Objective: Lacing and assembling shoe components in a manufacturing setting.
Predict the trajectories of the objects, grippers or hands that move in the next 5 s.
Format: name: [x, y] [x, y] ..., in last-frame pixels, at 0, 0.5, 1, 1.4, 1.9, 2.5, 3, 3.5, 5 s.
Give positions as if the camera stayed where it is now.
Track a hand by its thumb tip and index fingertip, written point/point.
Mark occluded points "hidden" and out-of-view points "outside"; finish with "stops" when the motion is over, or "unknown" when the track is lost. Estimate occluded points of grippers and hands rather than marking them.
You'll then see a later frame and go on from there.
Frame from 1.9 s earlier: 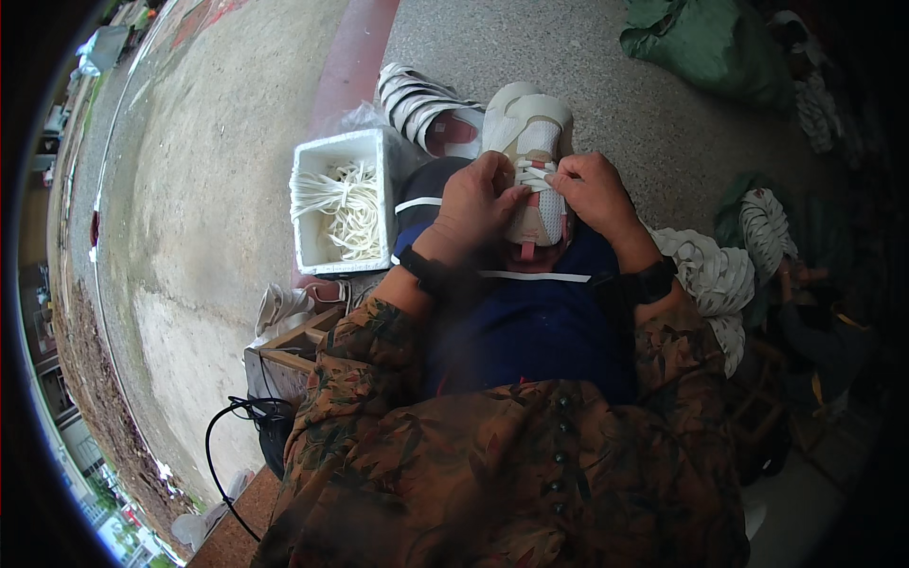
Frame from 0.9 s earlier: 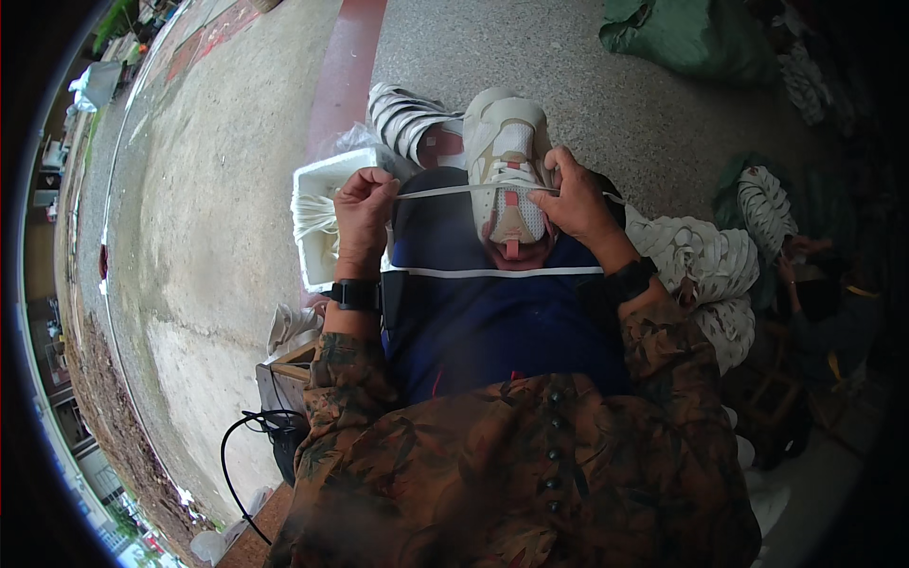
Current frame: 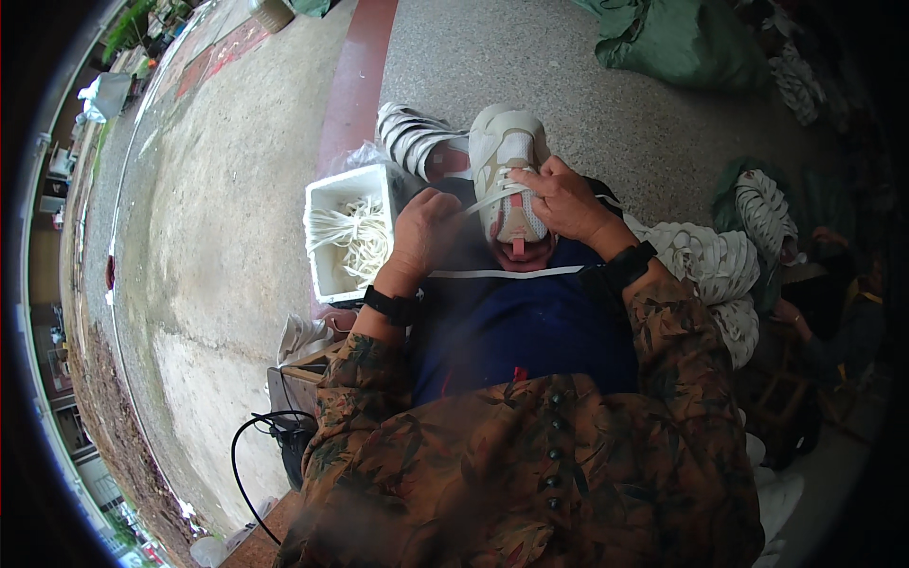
left hand: [459, 217]/[455, 207] [459, 205]/[459, 204] [268, 256]/[267, 256] [259, 302]/[251, 302] [464, 236]/[459, 242] [457, 226]/[451, 237] [456, 225]/[450, 236] [456, 223]/[450, 235] [477, 233]/[468, 241]
right hand: [535, 199]/[512, 178] [564, 194]/[564, 194] [723, 217]/[723, 218] [735, 249]/[739, 253] [577, 232]/[586, 236] [578, 224]/[585, 232] [570, 218]/[584, 233] [561, 225]/[571, 222] [574, 205]/[576, 207]

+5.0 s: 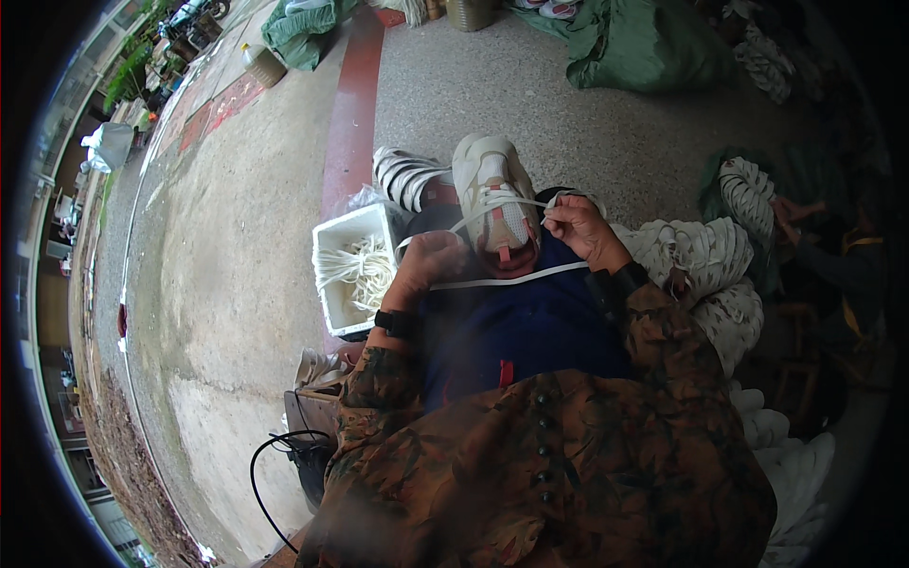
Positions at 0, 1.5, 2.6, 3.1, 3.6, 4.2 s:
white and beige sneaker upper with pink tabs: [497, 204] [490, 182] [501, 193] [489, 198] stops
flat white shoelace: [497, 200] [489, 189] [481, 198] [477, 202] [480, 204] [489, 201]
left hand: [465, 247]/[458, 256] [511, 197]/[525, 193] [538, 213]/[530, 217] [459, 221]/[461, 230] [449, 207]/[447, 210] [473, 212]/[469, 207]
right hand: [549, 211]/[551, 213] [525, 206]/[530, 202] [535, 204]/[534, 206] [498, 213]/[498, 207] [496, 221]/[499, 214] [498, 221]/[499, 216]

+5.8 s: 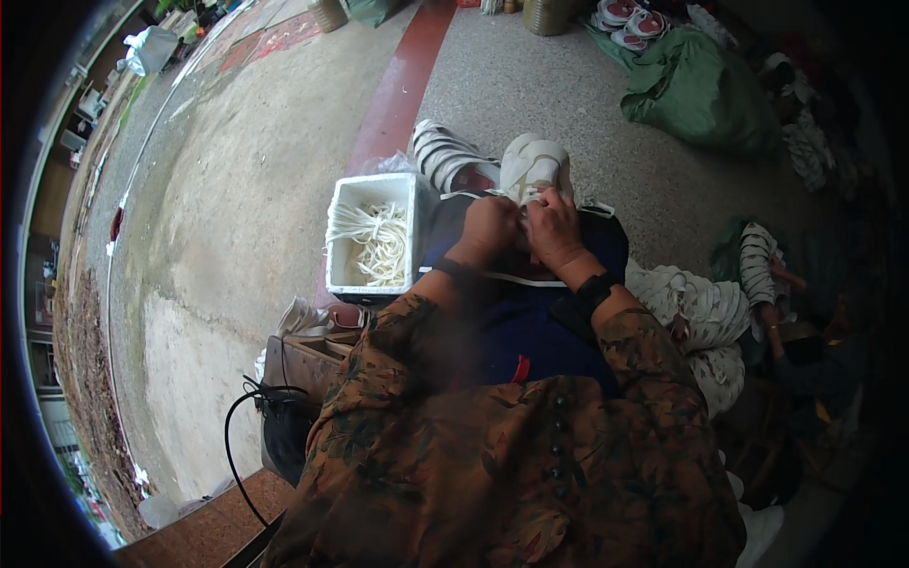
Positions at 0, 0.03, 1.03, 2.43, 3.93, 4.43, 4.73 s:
flat white shoelace: [525, 200] [525, 200] [548, 204] [537, 198] [543, 208] [539, 208] [534, 205]
left hand: [513, 216]/[510, 215] [513, 216]/[511, 214] [549, 240]/[555, 230] [527, 216]/[513, 217] [528, 226]/[530, 222] stops
right hand: [527, 217]/[532, 214] [527, 217]/[531, 214] [562, 239]/[564, 237] [554, 211]/[552, 217] [548, 223]/[541, 211] [546, 223]/[548, 216] [546, 227]/[546, 222]

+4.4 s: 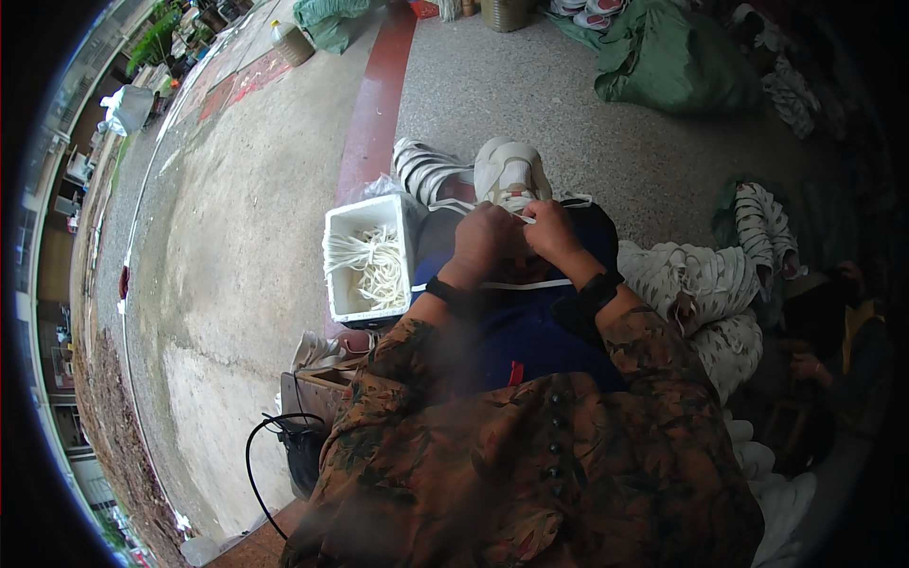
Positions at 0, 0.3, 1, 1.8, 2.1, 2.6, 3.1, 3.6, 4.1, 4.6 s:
white and beige sneaker upper with pink tabs: [514, 203] [510, 205] [526, 205] [521, 207] [536, 210] [514, 209] [514, 207] [515, 210] [521, 211] [510, 207]
flat white shoelace: [516, 210] [509, 209] [508, 204] [504, 200] [534, 211] [508, 218] [508, 214] [502, 217] [508, 178] [490, 199]
left hand: [511, 232]/[508, 230] [507, 230]/[502, 227] [505, 214]/[507, 212] [536, 227]/[534, 230] [547, 231]/[537, 239] [431, 210]/[443, 233] [515, 281]/[500, 301] [489, 256]/[490, 280] [462, 87]/[475, 101] [466, 157]/[456, 151]
right hand: [524, 225]/[525, 217] [524, 229]/[523, 224] [517, 214]/[522, 213] [499, 200]/[498, 196] [527, 208]/[527, 210] [527, 224]/[531, 225] [530, 223]/[534, 227] [530, 222]/[535, 225] [523, 220]/[527, 222] [520, 223]/[519, 222]

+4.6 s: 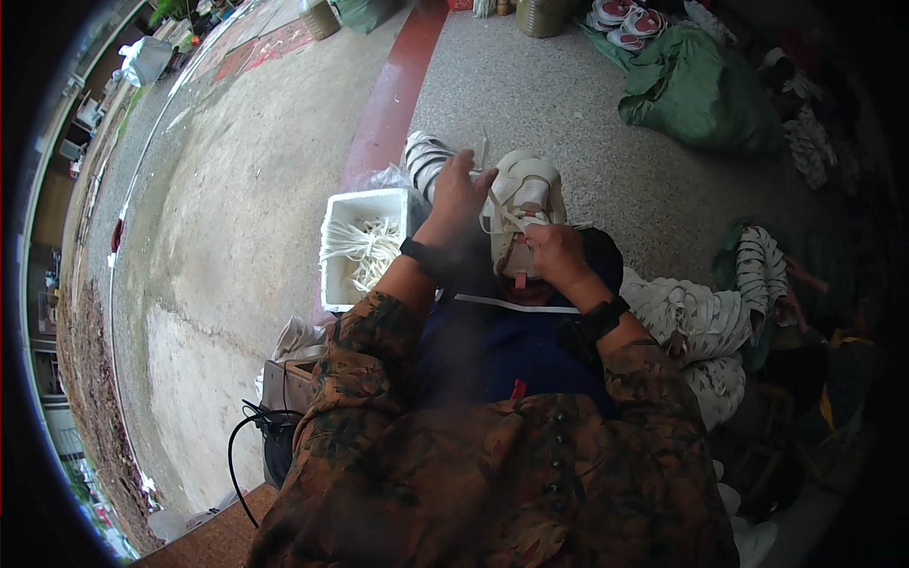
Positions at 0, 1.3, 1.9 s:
flat white shoelace: [508, 214] [526, 212] [534, 217]
left hand: [492, 168]/[482, 159] [522, 250]/[521, 244] [518, 234]/[511, 233]

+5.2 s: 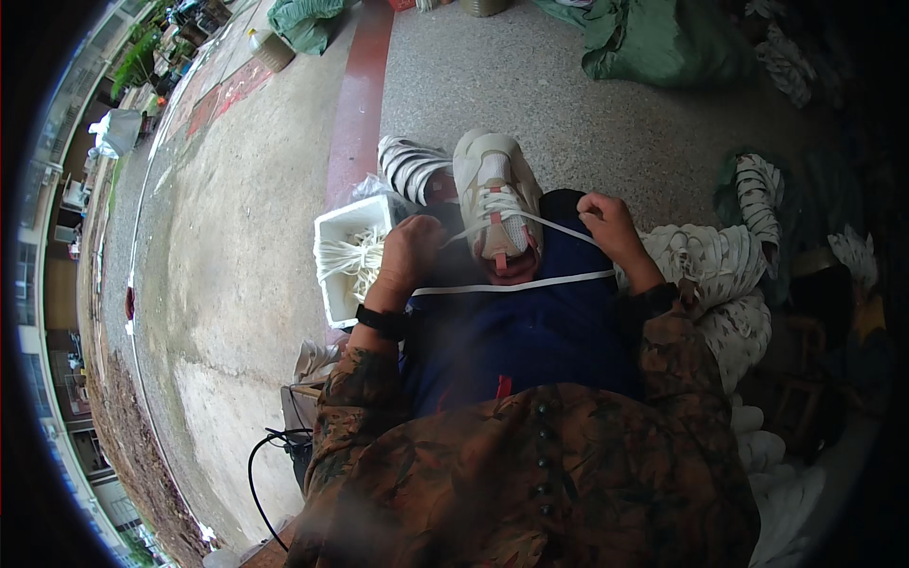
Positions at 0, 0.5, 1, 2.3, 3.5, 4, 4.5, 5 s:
left hand: [441, 235]/[436, 229] [491, 219]/[478, 220] [477, 210]/[477, 215] [488, 209]/[481, 221] [473, 222]/[471, 220] [479, 218]/[480, 226] [442, 224]/[438, 213] [416, 256]/[415, 252]
right hand: [578, 215]/[581, 216] [505, 215]/[512, 217] [521, 207]/[524, 209] [500, 215]/[510, 211] [534, 216]/[537, 218] [537, 216]/[544, 218] [582, 209]/[590, 208] [608, 232]/[614, 234]

